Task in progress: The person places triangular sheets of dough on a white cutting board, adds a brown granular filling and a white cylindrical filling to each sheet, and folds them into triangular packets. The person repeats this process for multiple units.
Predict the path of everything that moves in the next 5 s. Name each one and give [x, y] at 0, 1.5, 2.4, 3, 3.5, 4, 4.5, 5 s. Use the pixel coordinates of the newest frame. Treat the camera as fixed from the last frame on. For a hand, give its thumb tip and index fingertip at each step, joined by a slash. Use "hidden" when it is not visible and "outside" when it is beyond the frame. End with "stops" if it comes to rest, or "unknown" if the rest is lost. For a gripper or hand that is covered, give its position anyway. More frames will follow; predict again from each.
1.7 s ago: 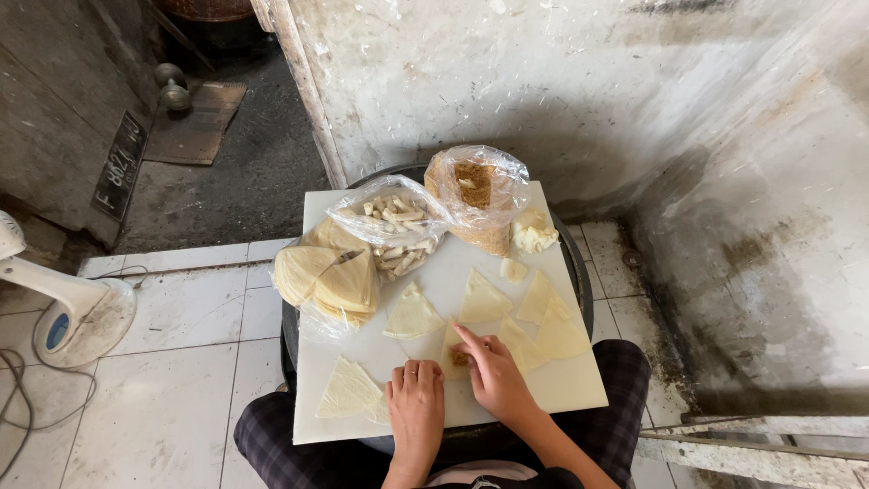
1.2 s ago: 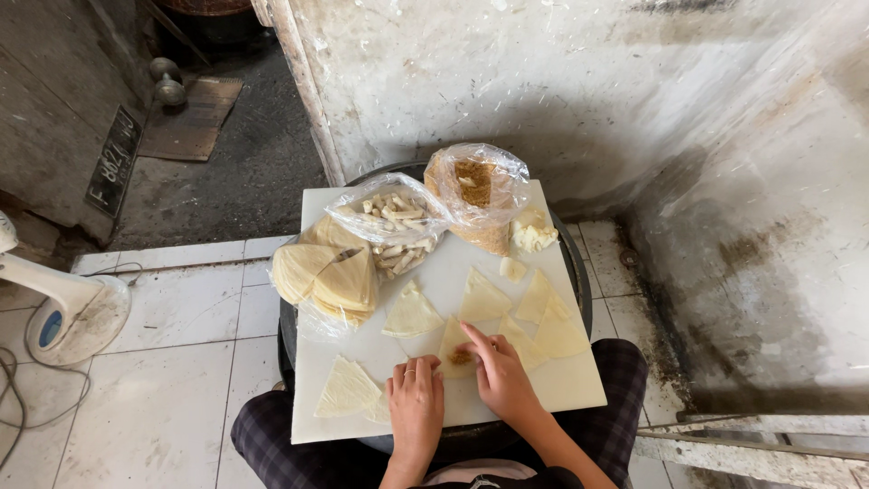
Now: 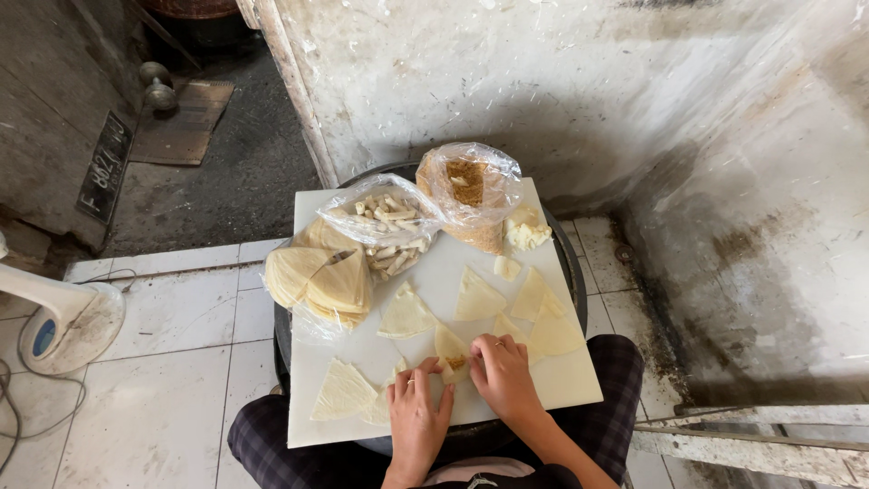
triangular dough wrapper: [451, 356] [445, 351] [448, 352] [439, 341] [431, 318] [379, 195] stops
small white scoop: [459, 181] [459, 181] [459, 181] [459, 181] [459, 181] [460, 177] [461, 174] [479, 182]
left hand: [449, 387]/[434, 361] [439, 360]/[436, 360] [440, 366]/[437, 367] [408, 346]/[395, 332] [396, 332]/[381, 329] [400, 333]/[388, 333] [402, 339]/[389, 314] [401, 334]/[395, 290]
right hand: [472, 361]/[475, 353] [465, 357]/[454, 353] [470, 360]/[458, 359] [460, 353]/[445, 318] [439, 325]/[439, 309] [456, 180]/[455, 171] [464, 177]/[466, 170] [487, 175]/[485, 175]

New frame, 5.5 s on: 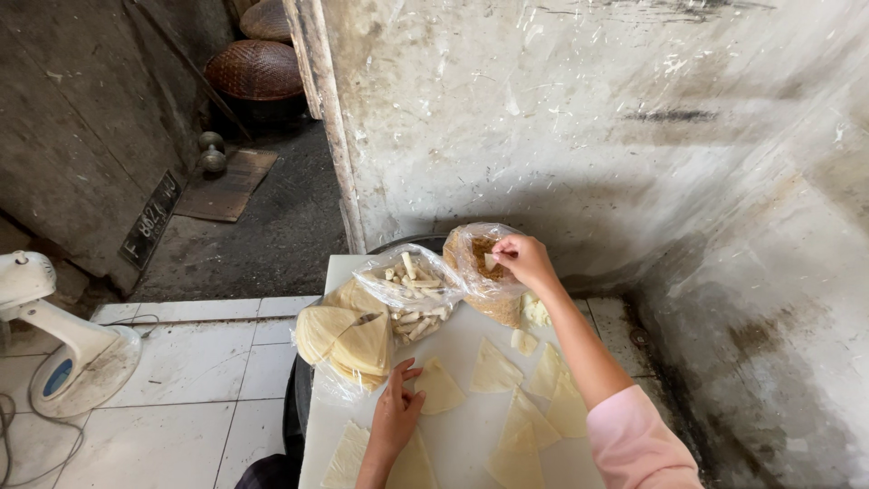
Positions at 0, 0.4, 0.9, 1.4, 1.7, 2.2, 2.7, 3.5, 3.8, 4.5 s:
small white scoop: [490, 259] [492, 258] [492, 258] [485, 253] [491, 253] [489, 252] [492, 262] [501, 266] [475, 323] [432, 386]
right hand: [493, 255]/[495, 250] [502, 255]/[499, 253] [499, 260]/[495, 256] [503, 257]/[498, 252] [500, 261]/[497, 251] [502, 254]/[500, 248] [493, 262]/[492, 258] [516, 268]/[515, 261] [483, 326]/[482, 319] [450, 393]/[440, 383]

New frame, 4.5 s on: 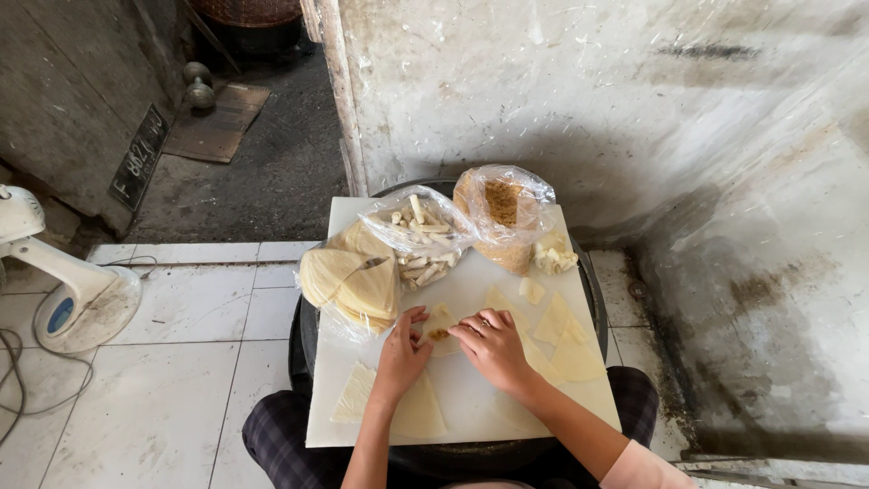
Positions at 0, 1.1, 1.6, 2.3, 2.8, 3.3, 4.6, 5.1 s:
triangular dough wrapper: [440, 333] [441, 335] [439, 341] [450, 351] [466, 354] stops
small white scoop: [444, 331] [485, 269] [503, 189] stops
left hand: [429, 345]/[421, 308] [426, 344]/[421, 314] [418, 356]/[414, 324] [433, 365]/[427, 347] [462, 389]/[453, 360] [456, 363]/[453, 361] [456, 371]/[457, 366] [459, 365]/[446, 353]
right hand: [462, 339]/[453, 329] [501, 277]/[501, 269] [475, 298]/[478, 288] [469, 352]/[475, 335] [479, 371]/[480, 345] [475, 367]/[472, 356] [480, 370]/[474, 363] [483, 382]/[475, 365]

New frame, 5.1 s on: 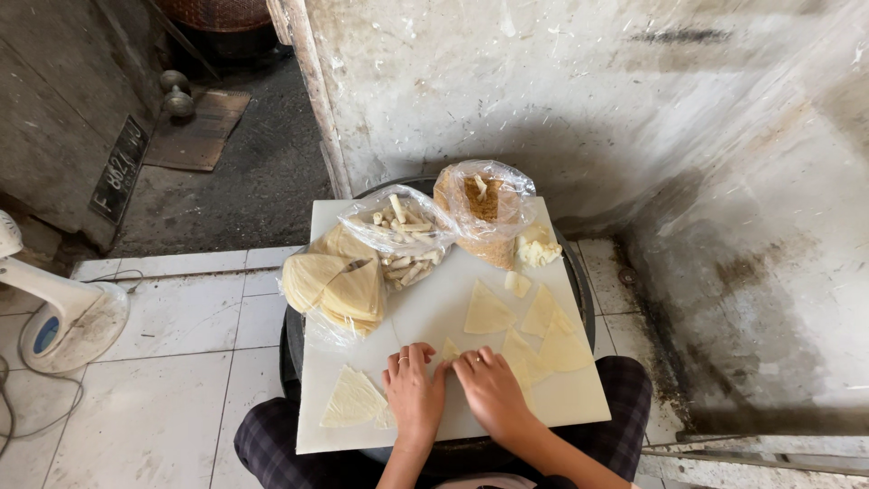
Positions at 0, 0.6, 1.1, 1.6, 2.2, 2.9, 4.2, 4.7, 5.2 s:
triangular dough wrapper: [449, 357] [441, 335] [435, 204] [404, 216] stops
triangular dough wrapper: [395, 406] [392, 395] [383, 389] [386, 385] [404, 403] [444, 319] [420, 332] [416, 338] [420, 340]
small white scoop: [479, 185] [479, 185] [479, 185] [479, 185] [485, 191] [484, 192] [445, 312] [440, 322] [493, 195]
left hand: [442, 365]/[429, 353] [402, 388]/[392, 377] [429, 402]/[429, 386] [441, 404]/[429, 399] [394, 407]/[384, 398] [436, 307]/[428, 295] [422, 341]/[412, 323] stops
right hand: [466, 380]/[458, 364] [459, 346]/[437, 316] [443, 228]/[447, 212] [505, 204]/[501, 196] [488, 194]/[490, 192] [487, 195]/[490, 188] [450, 315]/[452, 307] [452, 327]/[442, 316] [505, 195]/[505, 184]

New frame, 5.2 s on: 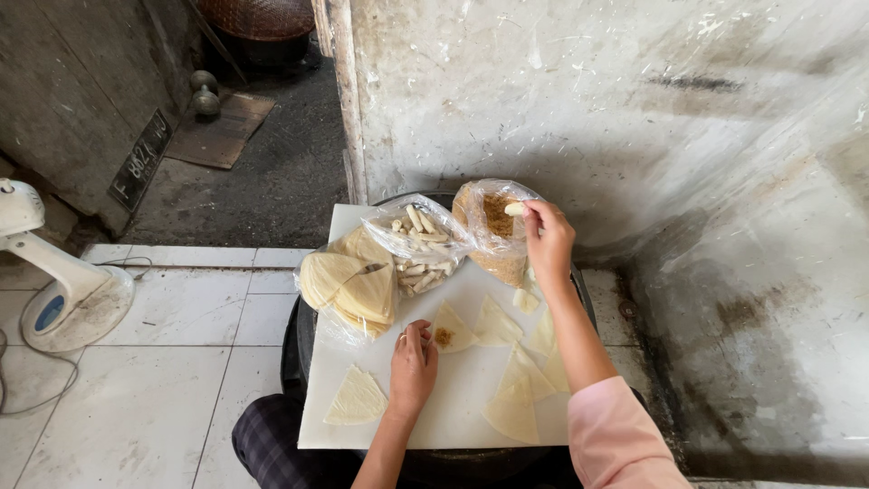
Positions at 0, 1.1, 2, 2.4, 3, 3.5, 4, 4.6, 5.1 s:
small white scoop: [515, 209] [494, 208] stops
left hand: [433, 345]/[426, 326] [430, 342]/[426, 324] [435, 342]/[428, 324] [438, 357]/[439, 330] stops
right hand: [527, 210]/[528, 200] [456, 341]/[444, 317] [474, 333]/[479, 323] [469, 336]/[471, 330] [458, 343]/[455, 319] [457, 336]/[455, 319] [457, 334]/[460, 322] [460, 331]/[459, 320] [461, 332]/[463, 313]

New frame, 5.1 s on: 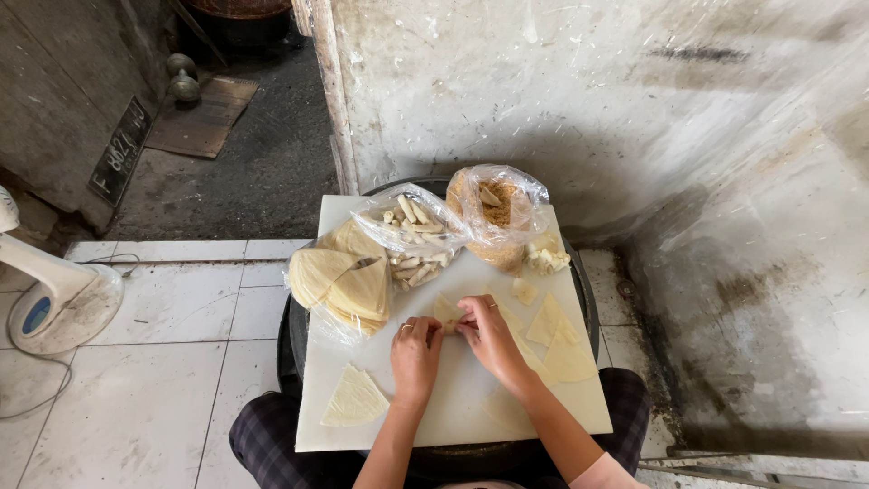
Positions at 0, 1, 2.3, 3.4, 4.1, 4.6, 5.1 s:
triangular dough wrapper: [447, 321] [446, 318] [438, 319] [460, 260] hidden hidden hidden
triangular dough wrapper: [506, 410] [506, 410] [506, 410] [506, 410] [506, 410] [515, 400] [571, 303]
left hand: [440, 329]/[435, 325] [441, 325]/[432, 325] [432, 320]/[421, 312] [429, 323]/[421, 313] [458, 349]/[457, 342] [459, 347]/[457, 342] [442, 322]/[437, 314]
right hand: [460, 325]/[462, 305] [459, 321]/[463, 304] [470, 344]/[451, 321] [468, 272]/[474, 269] [522, 399]/[517, 387] [522, 421]/[524, 417] [572, 312]/[572, 303]

